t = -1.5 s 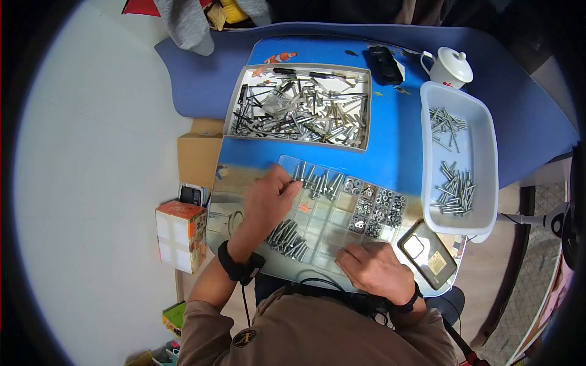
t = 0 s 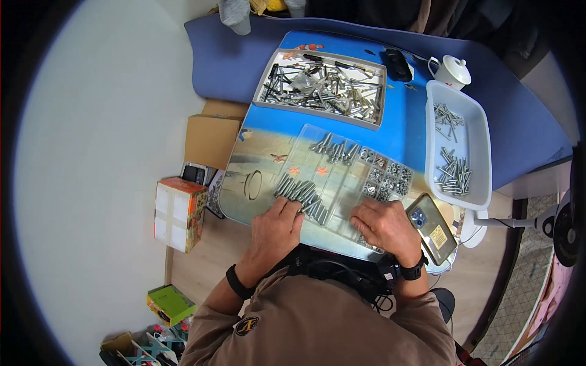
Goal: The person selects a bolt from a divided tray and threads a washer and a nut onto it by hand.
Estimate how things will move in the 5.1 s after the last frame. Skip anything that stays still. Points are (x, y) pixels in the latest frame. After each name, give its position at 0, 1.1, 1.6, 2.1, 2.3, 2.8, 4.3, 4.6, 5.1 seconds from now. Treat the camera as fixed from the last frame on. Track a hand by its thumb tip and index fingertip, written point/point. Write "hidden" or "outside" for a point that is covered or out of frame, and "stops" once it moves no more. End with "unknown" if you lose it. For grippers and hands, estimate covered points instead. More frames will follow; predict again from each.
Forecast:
silver bolt: hidden hidden hidden (322, 225) (315, 229) (311, 223) (326, 225) (334, 243) (346, 258)
small metal washer: hidden hidden hidden hidden hidden hidden (352, 193) (343, 235) (349, 256)
left hand: (301, 216)/(298, 209) (302, 217)/(305, 209) (299, 213)/(305, 208) (315, 231)/(319, 221) (307, 233)/(312, 226) (305, 227)/(307, 223) (320, 233)/(324, 232) (329, 251)/(333, 251) (338, 265)/(340, 265)
right hand: (357, 221)/(359, 217) (357, 220)/(359, 215) (355, 220)/(356, 213) (373, 164)/(372, 155) (367, 158)/(366, 150) (364, 161)/(366, 155) (356, 189)/(356, 191) (346, 237)/(346, 234) (348, 260)/(349, 250)

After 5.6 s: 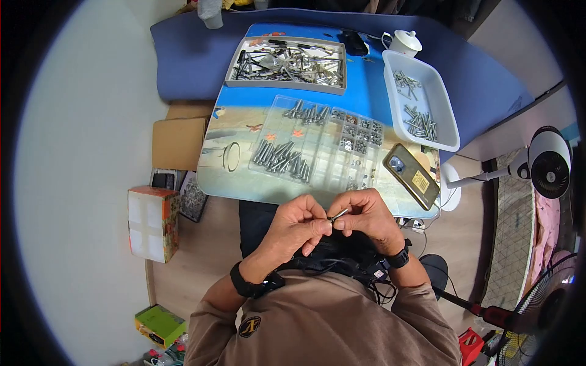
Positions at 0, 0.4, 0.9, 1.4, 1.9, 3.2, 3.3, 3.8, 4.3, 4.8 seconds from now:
silver bolt: (337, 216) (333, 221) (332, 201) (326, 196) (326, 200) (321, 190) (321, 187) (322, 184) (321, 184) (326, 178)
left hand: (329, 221)/(321, 218) (319, 222)/(320, 221) (321, 197)/(326, 205) (319, 196)/(323, 201) (320, 197)/(321, 197) (313, 190)/(323, 193) (313, 190)/(323, 192) (313, 188)/(324, 190) (313, 187)/(323, 190) (317, 182)/(324, 190)
right hand: (333, 224)/(330, 216) (323, 233)/(322, 226) (325, 206)/(322, 198) (326, 207)/(321, 192) (376, 132)/(372, 119) (365, 124)/(363, 124) (365, 126)/(363, 126) (365, 128)/(364, 128) (364, 127)/(364, 125) (350, 156)/(352, 152)

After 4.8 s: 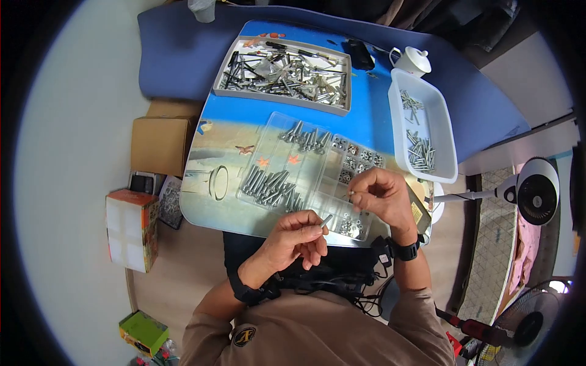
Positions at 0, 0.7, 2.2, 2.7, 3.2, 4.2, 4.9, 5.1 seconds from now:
small metal nut: (351, 193) (340, 215) (339, 224) (332, 226) (336, 221) (340, 220) stops
left hand: (317, 227)/(323, 233) (326, 224)/(329, 231) (330, 230)/(332, 237) (325, 233)/(326, 239) (327, 230)/(328, 235) stops
right hand: (353, 197)/(356, 194) (342, 223)/(339, 211) (338, 229)/(341, 222) (334, 231)/(333, 223) (339, 228)/(335, 218) stops

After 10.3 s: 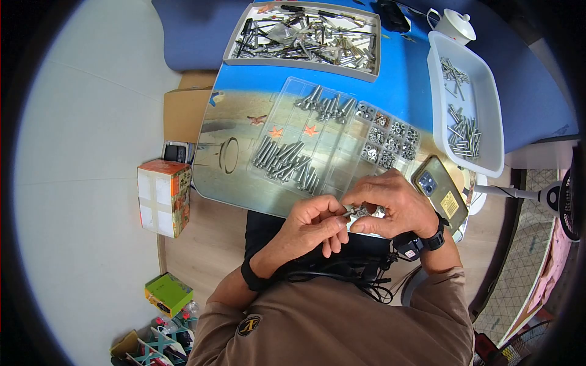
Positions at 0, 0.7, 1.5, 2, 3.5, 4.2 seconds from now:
right hand: (350, 225)/(352, 210) (352, 221)/(353, 209) (350, 215)/(369, 209) (353, 218)/(354, 207) stops

